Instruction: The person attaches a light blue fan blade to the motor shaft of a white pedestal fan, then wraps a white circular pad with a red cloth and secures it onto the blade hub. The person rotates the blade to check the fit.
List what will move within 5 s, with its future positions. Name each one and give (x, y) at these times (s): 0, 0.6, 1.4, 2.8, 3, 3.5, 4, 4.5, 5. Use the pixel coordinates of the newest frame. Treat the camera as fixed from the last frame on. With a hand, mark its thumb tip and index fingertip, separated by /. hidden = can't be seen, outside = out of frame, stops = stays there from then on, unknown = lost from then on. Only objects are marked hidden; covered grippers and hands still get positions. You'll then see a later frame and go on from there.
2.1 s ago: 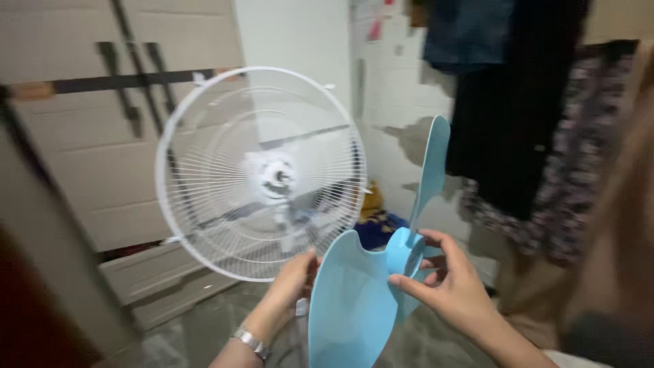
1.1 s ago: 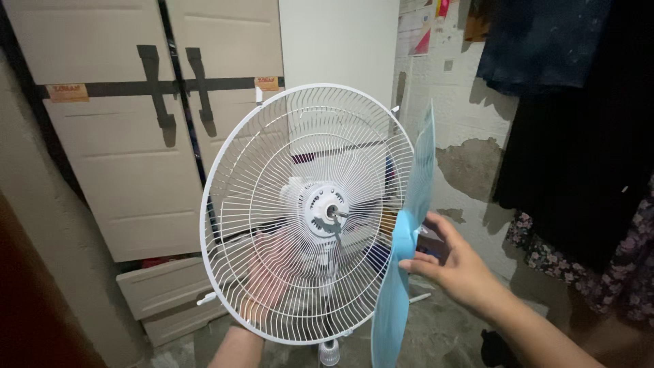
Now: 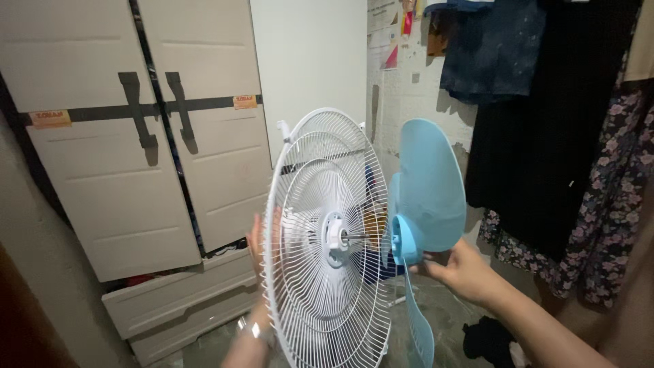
light blue fan blade: (407, 240) (422, 250) (461, 328) (470, 291) (507, 289) (454, 289) (427, 271) (425, 269) (421, 268)
white pedestal fan with rear grille: (332, 238) (354, 248) (366, 256) (383, 256) stops
left hand: (275, 224)/(290, 216) (328, 216)/(327, 214) (332, 226)/(332, 229) (359, 236)/(359, 219) (354, 244)/(354, 228) (357, 237)/(352, 229) (356, 230)/(349, 224) stops
right hand: (415, 266)/(415, 242) (431, 274)/(432, 229) (446, 308)/(469, 361) (459, 290)/(476, 292) (487, 293)/(521, 287) (475, 335)/(473, 330) (440, 301)/(436, 266) (430, 295)/(431, 257) (426, 295)/(436, 242)

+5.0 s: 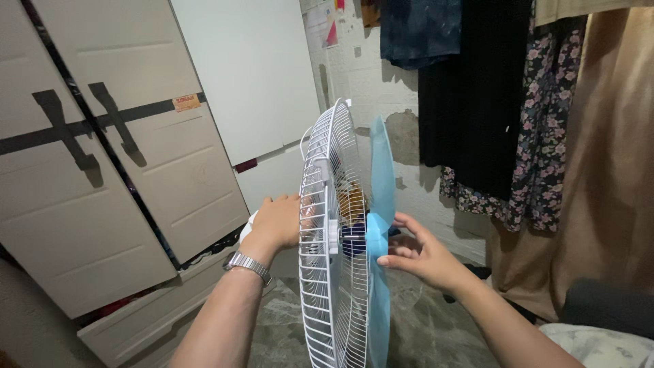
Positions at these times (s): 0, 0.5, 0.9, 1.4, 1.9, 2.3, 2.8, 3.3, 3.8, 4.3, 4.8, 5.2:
light blue fan blade: (377, 238) (374, 236) (361, 239) (361, 241) (365, 240) (363, 237) (365, 238) (363, 237) (364, 237) (357, 236) stops
white pedestal fan with rear grille: (329, 236) (327, 237) (303, 234) (318, 237) (320, 236) (322, 235) (322, 235) (321, 236) (323, 236) (318, 232) (309, 232) (309, 234)
right hand: (383, 262)/(388, 210) (381, 242)/(383, 228) (368, 262)/(380, 223) (368, 265)/(368, 215) (378, 230)/(380, 221) (371, 252)/(377, 216) (385, 245)/(391, 214) (378, 232)/(377, 233) (371, 258)/(375, 212) (368, 260)/(381, 216) (362, 256)/(369, 222) (366, 254)/(367, 218)

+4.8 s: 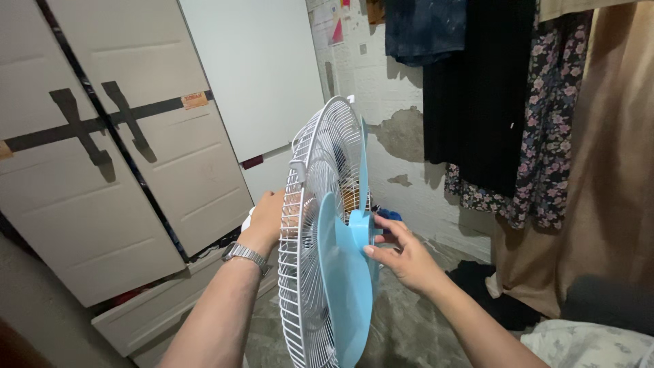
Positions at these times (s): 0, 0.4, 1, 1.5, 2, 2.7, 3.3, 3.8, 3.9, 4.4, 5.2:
light blue fan blade: (360, 234) (360, 233) (359, 234) (363, 232) (356, 236) (335, 242) (327, 248) (330, 243) (329, 246) (332, 254) (334, 247)
white pedestal fan with rear grille: (315, 227) (315, 229) (315, 227) (325, 226) (320, 225) (295, 233) (293, 232) (291, 236) (293, 233) (295, 243) (297, 236)
left hand: (307, 209)/(304, 207) (310, 209)/(301, 205) (311, 207)/(304, 204) (311, 208)/(306, 203) (315, 206)/(316, 192) (230, 215)/(233, 206) (111, 191)/(154, 172) (203, 314)/(201, 291) (206, 315)/(203, 289) (214, 315)/(205, 291) (216, 319)/(212, 291)
right hand: (366, 250)/(374, 218) (370, 248)/(371, 213) (367, 256)/(368, 213) (369, 254)/(372, 212) (358, 260)/(364, 217) (330, 261)/(342, 224) (321, 269)/(334, 226) (323, 262)/(335, 226) (325, 269)/(332, 226) (329, 279)/(330, 232) (334, 278)/(342, 225)

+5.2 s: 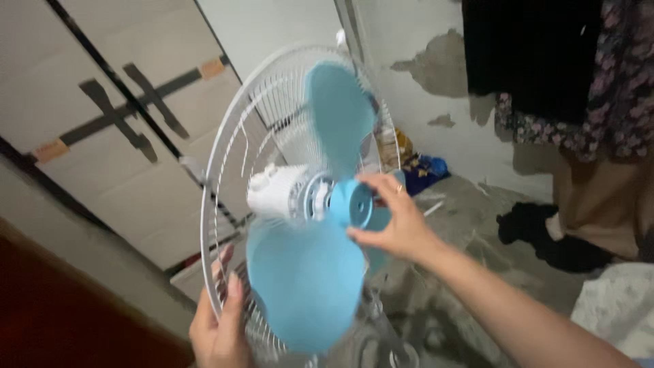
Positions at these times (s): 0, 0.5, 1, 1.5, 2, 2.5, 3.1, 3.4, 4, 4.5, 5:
left hand: (232, 283)/(229, 256) (241, 280)/(227, 257) (242, 279)/(230, 254) (242, 279)/(229, 255) (244, 277)/(228, 251) (242, 278)/(230, 253) (244, 279)/(230, 253) (243, 276)/(227, 251) (250, 280)/(237, 253) (251, 278)/(244, 251) (257, 275)/(243, 249)
right hand: (351, 236)/(356, 181) (354, 231)/(352, 175) (346, 227)/(354, 177) (347, 231)/(351, 178) (353, 234)/(341, 186) (352, 235)/(345, 183) (347, 231)/(344, 176) (345, 232)/(339, 179) (337, 204)/(366, 170) (346, 222)/(355, 180) (357, 198)/(363, 208)

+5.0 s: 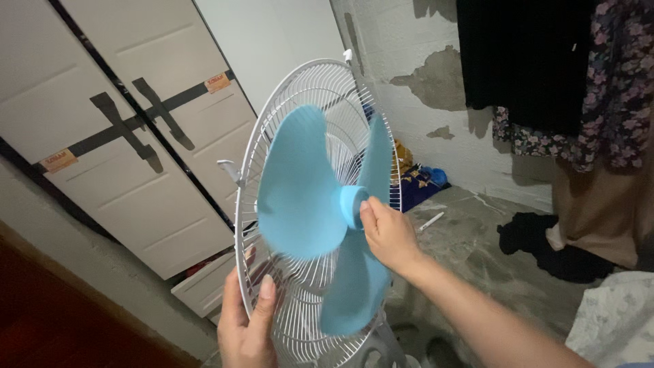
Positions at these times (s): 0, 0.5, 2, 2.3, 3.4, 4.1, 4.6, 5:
light blue fan blade: (353, 206) (349, 207) (418, 314) stops
white pedestal fan with rear grille: (318, 208) (318, 208) outside stops
left hand: (267, 278)/(253, 252) (265, 277)/(256, 249) (637, 319)/(556, 244) outside outside (622, 362)/outside (563, 357)/outside (564, 367)/outside
right hand: (363, 204)/(369, 214) (348, 217)/(362, 175) (575, 283)/(605, 199) outside outside outside outside outside

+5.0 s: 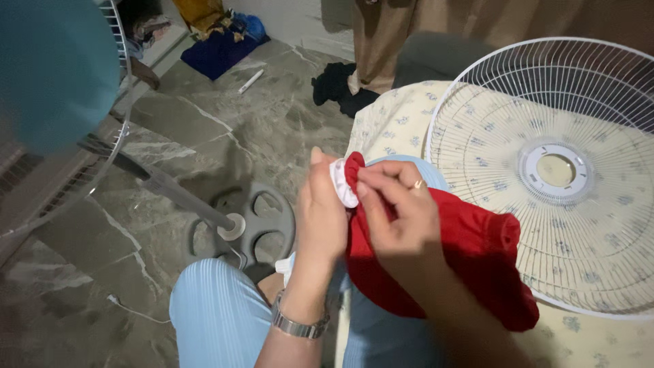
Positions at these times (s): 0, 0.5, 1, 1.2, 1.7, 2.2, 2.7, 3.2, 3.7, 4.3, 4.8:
white round blade cap: (343, 182) (333, 187) (338, 172) (341, 173) (323, 186) (320, 186) (344, 176) (329, 182) (339, 190) (333, 188) (316, 180)
left hand: (311, 153)/(350, 171) (311, 161)/(337, 179) (323, 155)/(335, 178) (321, 152)/(337, 176) (293, 158)/(330, 176) (294, 167)/(327, 180) (348, 164)/(348, 159) (343, 167)/(341, 166) (358, 173)/(357, 173) (317, 165)/(338, 172) (322, 160)/(320, 165)
right hand: (360, 190)/(356, 176) (356, 196)/(356, 186) (349, 200)/(352, 188) (347, 204)/(349, 194) (349, 205)/(350, 199) (337, 211)/(341, 204) (373, 184)/(374, 180) (366, 186)/(370, 179) (368, 184)/(373, 179) (351, 196)/(357, 191) (346, 199)/(353, 191)

